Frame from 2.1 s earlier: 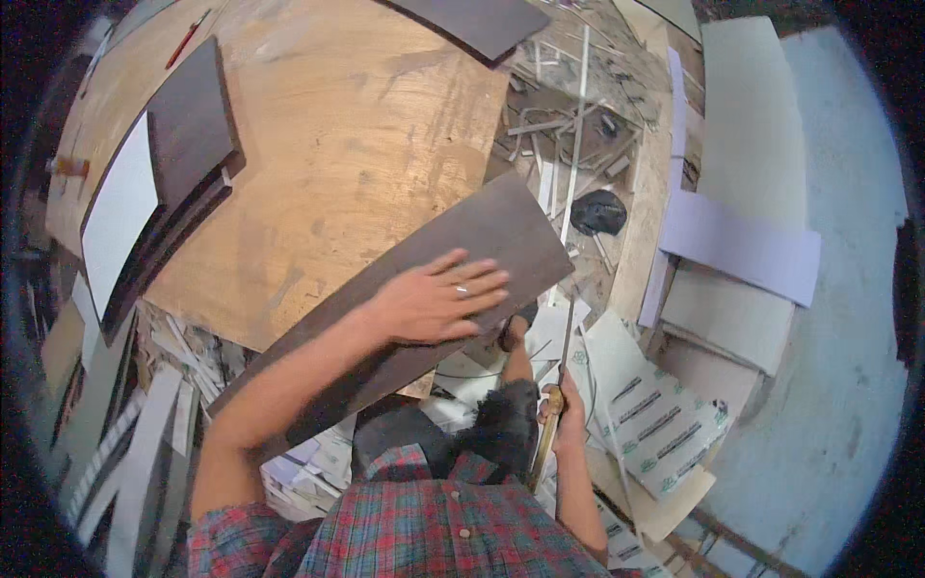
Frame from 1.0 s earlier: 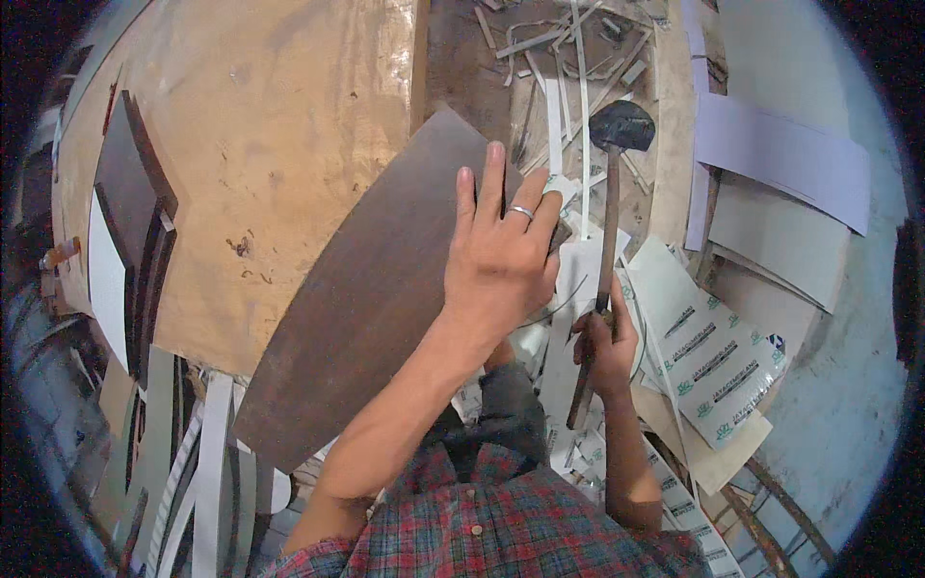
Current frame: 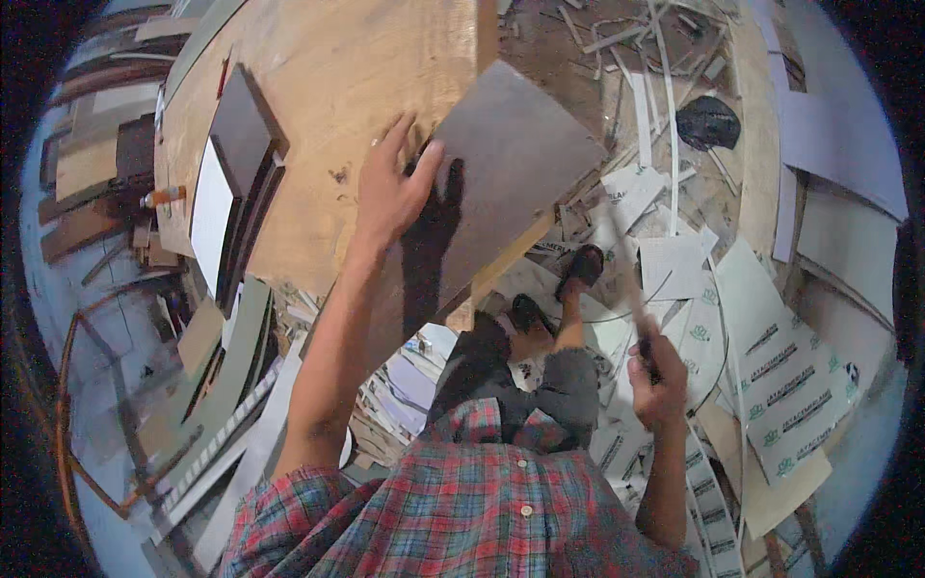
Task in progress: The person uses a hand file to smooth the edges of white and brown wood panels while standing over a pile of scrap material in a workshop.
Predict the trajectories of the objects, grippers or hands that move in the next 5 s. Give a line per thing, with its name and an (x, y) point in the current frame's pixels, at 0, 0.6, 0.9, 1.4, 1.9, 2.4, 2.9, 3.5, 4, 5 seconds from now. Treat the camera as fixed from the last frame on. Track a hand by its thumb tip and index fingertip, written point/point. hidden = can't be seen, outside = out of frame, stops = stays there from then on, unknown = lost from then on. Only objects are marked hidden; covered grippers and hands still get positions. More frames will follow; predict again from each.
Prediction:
long dark brown wood panel: (462, 202) (431, 257) (429, 264) (436, 256) (431, 255) (432, 250) (435, 251) (436, 249) (445, 239) (445, 228)
metal hand file with wooden handle: (636, 303) (545, 334) (516, 288) (506, 294) (538, 317) (531, 291) (553, 310) (511, 247) (538, 255) (567, 289)
left hand: (437, 144)/(417, 114) (408, 207)/(405, 192) (386, 202)/(388, 186) (373, 225)/(375, 214) (367, 227)/(374, 212) (369, 227)/(374, 218) (372, 224)/(376, 216) (370, 222)/(371, 218) (394, 189)/(395, 183) (382, 191)/(384, 185)
right hand: (635, 358)/(647, 316) (586, 363)/(548, 341) (563, 324)/(517, 296) (559, 329)/(513, 307) (592, 348)/(547, 328) (587, 297)/(534, 286) (609, 338)/(561, 318) (572, 293)/(528, 263) (598, 298)/(561, 266) (614, 301)/(572, 276)

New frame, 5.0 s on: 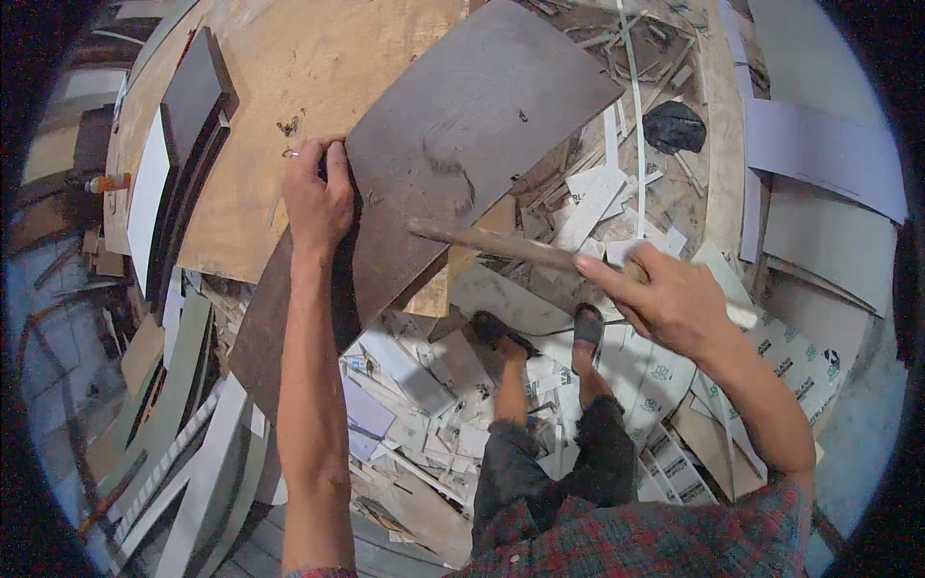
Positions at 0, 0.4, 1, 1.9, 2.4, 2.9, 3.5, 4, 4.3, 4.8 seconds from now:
long dark brown wood panel: (408, 195) (410, 186) (408, 185) (414, 172) (415, 163) (407, 163) (441, 152) (441, 149) (455, 148) (452, 141)
metal hand file with wooden handle: (564, 262) (580, 224) (582, 155) (627, 157) (620, 132) (627, 169) (630, 129) (637, 121) (607, 102) (622, 122)
left hand: (336, 144)/(338, 141) (338, 144)/(341, 141) (336, 143)/(336, 143) (367, 112)/(363, 111) (367, 111)/(362, 104) (363, 115)/(357, 113) (418, 53)/(416, 52) (496, 121)/(415, 45) (478, 101)/(421, 46) (480, 110)/(421, 46)
right hand: (619, 277)/(574, 242) (635, 247)/(592, 203) (627, 210)/(592, 157) (662, 198)/(635, 152) (657, 164)/(627, 122) (665, 193)/(633, 154) (653, 149)/(669, 127) (651, 132)/(641, 92) (627, 122)/(596, 67) (642, 151)/(627, 90)

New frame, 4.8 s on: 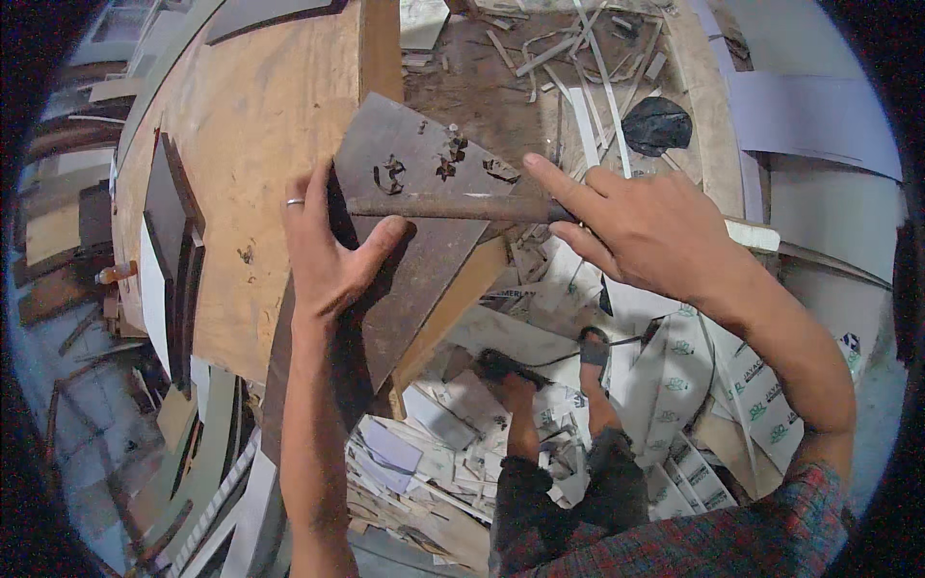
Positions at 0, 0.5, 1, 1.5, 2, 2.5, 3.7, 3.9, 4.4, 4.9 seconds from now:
long dark brown wood panel: (379, 263) (382, 263) (379, 263) (381, 264) (381, 279) (385, 266) (391, 215) (390, 222) (398, 235) (367, 263)
metal hand file with wooden handle: (542, 211) (537, 227) (515, 198) (584, 75) (649, 339) (608, 289) (610, 286) (593, 303) (643, 299) (607, 237)
left hand: (397, 225)/(330, 164) (398, 218)/(335, 169) (367, 202)/(333, 170) (352, 191)/(321, 161) (500, 202)/(500, 157) (415, 127)/(413, 106) (487, 208)/(488, 161) (482, 202)/(482, 171) (464, 184)/(461, 183) (338, 230)/(305, 191)
right hand: (568, 240)/(545, 166) (559, 248)/(541, 168) (535, 222)/(529, 172) (612, 125)/(600, 79) (653, 346)/(644, 352) (643, 335)/(632, 291) (606, 316)/(614, 281) (596, 335)/(601, 306) (645, 320)/(641, 303) (582, 279)/(585, 243)

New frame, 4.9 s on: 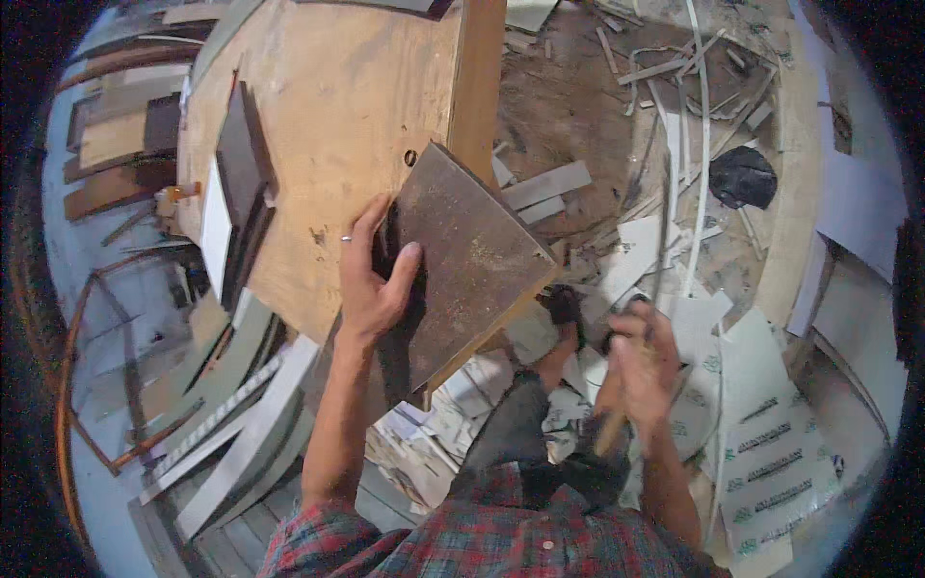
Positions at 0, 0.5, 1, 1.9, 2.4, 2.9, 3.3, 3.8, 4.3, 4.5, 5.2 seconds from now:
long dark brown wood panel: (431, 282) (447, 287) (451, 283) (430, 308) (412, 326) (446, 273) (435, 264) (469, 296) (457, 275) (442, 296) (433, 310)
metal hand file with wooden handle: (650, 311) (622, 258) (628, 263) (628, 263) (608, 227) (619, 143) (573, 381) (463, 424) (445, 397) (436, 395) (439, 450)
left hand: (410, 245)/(384, 200) (417, 264)/(396, 216) (432, 266)/(400, 204) (441, 405)/(411, 329) (362, 363)/(351, 350) (370, 324)/(385, 330) (359, 289)/(375, 301) (402, 273)/(417, 277) (405, 246)/(399, 240) (397, 269)/(393, 244) (425, 289)/(415, 236)
right hand: (614, 340)/(630, 308) (561, 297)/(600, 249) (562, 305)/(581, 257) (596, 272)/(603, 236) (574, 234)/(581, 240) (606, 102)/(597, 118) (562, 391)/(558, 383) (443, 428)/(466, 412) (416, 396)/(440, 389) (410, 390)/(429, 388) (428, 457)/(449, 441)

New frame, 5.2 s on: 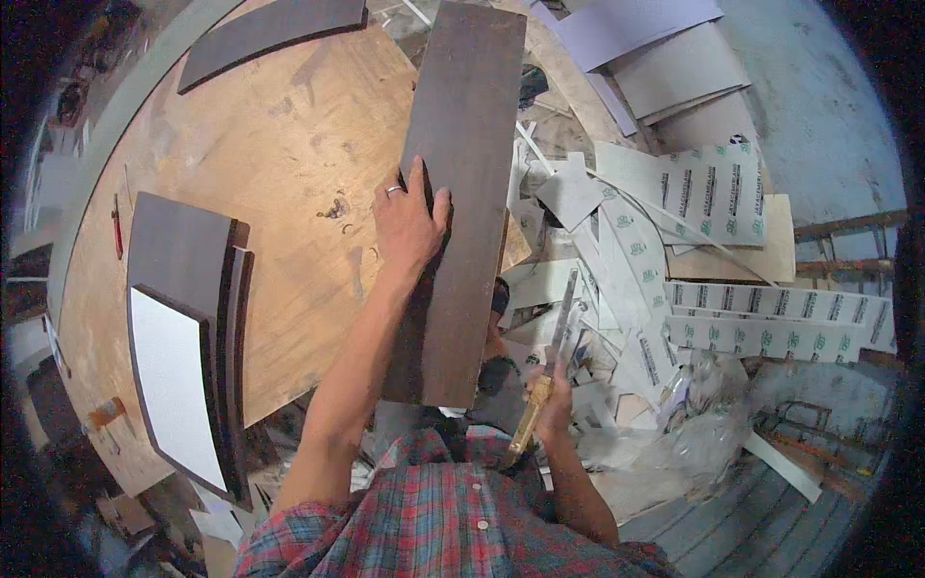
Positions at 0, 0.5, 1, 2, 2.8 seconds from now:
long dark brown wood panel: (460, 202) (451, 185) (441, 181) (435, 187) (444, 184)
metal hand file with wooden handle: (551, 358) (562, 227) (547, 202) (511, 197) (525, 244)
left hand: (442, 193)/(413, 158) (422, 188)/(387, 154) (417, 202)/(381, 161) (401, 196)/(374, 163) (489, 238)/(461, 186)
right hand: (553, 368)/(546, 350) (565, 248)/(564, 215) (565, 224)/(551, 197) (539, 226)/(517, 193) (554, 279)/(537, 246)

